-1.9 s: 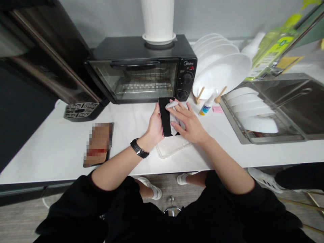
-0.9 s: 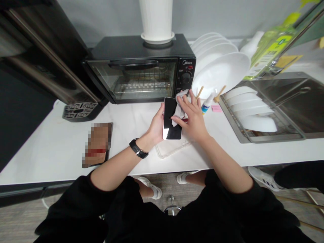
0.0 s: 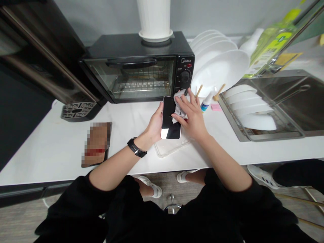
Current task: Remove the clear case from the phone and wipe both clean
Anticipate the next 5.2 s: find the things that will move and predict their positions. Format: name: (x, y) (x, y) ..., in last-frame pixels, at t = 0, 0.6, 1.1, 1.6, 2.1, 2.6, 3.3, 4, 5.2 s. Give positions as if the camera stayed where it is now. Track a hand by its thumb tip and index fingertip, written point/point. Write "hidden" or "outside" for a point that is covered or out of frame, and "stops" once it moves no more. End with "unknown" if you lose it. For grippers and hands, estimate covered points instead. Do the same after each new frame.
crumpled white cleaning wipe: (179, 106) (170, 113) (175, 109) (170, 113) (174, 110) (170, 111) stops
left hand: (164, 102)/(180, 101) (155, 100)/(172, 95) (156, 101)/(173, 99) (156, 101)/(173, 97) (156, 101)/(174, 100) (157, 101)/(173, 98) (159, 101)/(174, 101) (159, 101)/(174, 99) (162, 102)/(175, 96)
right hand: (171, 116)/(173, 96) (164, 135)/(164, 103) (170, 118)/(169, 99) (163, 133)/(162, 105) (168, 120)/(168, 99) (164, 131)/(163, 103) (166, 126)/(163, 103) (165, 127)/(164, 101) (161, 135)/(165, 101)

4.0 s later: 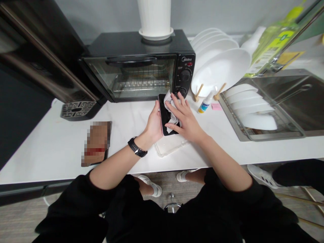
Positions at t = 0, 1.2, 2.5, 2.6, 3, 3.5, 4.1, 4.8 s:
pink smartphone with black screen: (169, 115) (169, 114) (163, 110) (161, 110) (165, 111) (163, 123) (174, 142) (176, 142)
crumpled white cleaning wipe: (171, 111) (169, 110) (181, 114) (179, 115) (178, 109) stops
clear phone case: (172, 144) (172, 144) (172, 144) (172, 144) (172, 144) (172, 144) (177, 145) (183, 145)
left hand: (159, 100)/(175, 98) (162, 101)/(175, 95) (149, 97)/(168, 97) (148, 97)/(168, 96) (153, 97)/(173, 98) (162, 96)/(170, 100) (172, 152)/(171, 133) (170, 154)/(171, 136)
right hand: (165, 126)/(164, 101) (162, 134)/(165, 100) (181, 118)/(175, 107) (182, 119)/(174, 109) (183, 111)/(176, 99) (173, 126)/(162, 106) (173, 152)/(171, 132) (187, 149)/(182, 123)

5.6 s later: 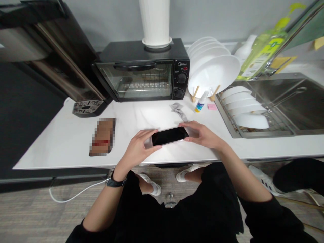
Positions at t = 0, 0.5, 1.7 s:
right hand: (184, 141)/(178, 125) (182, 141)/(176, 125) (183, 117)/(175, 110)

